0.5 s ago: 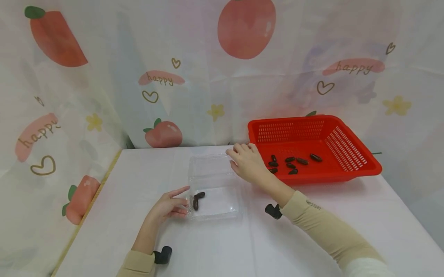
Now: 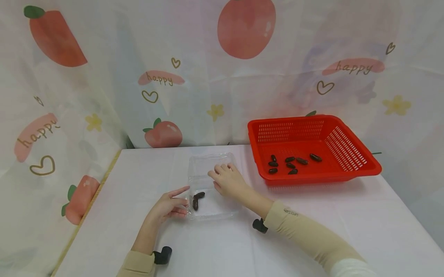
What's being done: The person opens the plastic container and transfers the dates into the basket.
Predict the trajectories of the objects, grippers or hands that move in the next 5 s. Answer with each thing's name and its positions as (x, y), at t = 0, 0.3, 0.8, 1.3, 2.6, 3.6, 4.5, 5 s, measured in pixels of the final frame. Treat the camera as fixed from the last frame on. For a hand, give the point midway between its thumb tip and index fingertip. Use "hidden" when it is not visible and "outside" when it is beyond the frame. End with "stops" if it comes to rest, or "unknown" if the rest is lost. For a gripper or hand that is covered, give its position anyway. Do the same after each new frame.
dark brown date: (199, 195) (199, 195) (199, 195) (199, 196) (198, 189) (233, 154) (272, 139) (279, 142)
right hand: (221, 178) (216, 185) (213, 190) (212, 193) (212, 188) (247, 155) (282, 141) (289, 143)

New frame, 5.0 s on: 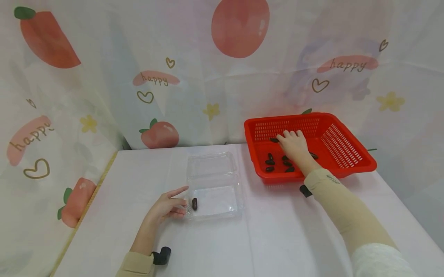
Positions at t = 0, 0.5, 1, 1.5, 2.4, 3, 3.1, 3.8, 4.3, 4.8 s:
dark brown date: (275, 140) (276, 145) (276, 150) stops
right hand: (286, 142) (286, 146) (286, 148) (286, 137) (232, 162) (207, 186) (205, 187) (205, 198) (206, 203) (208, 202)

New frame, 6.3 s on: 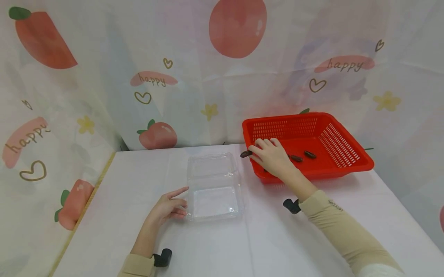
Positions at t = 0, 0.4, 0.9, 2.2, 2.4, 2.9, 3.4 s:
dark brown date: (246, 154) (269, 147) (284, 143) (286, 149) (287, 153) stops
right hand: (258, 154) (281, 148) (295, 145) (295, 148) (295, 148) (297, 144) (302, 142)

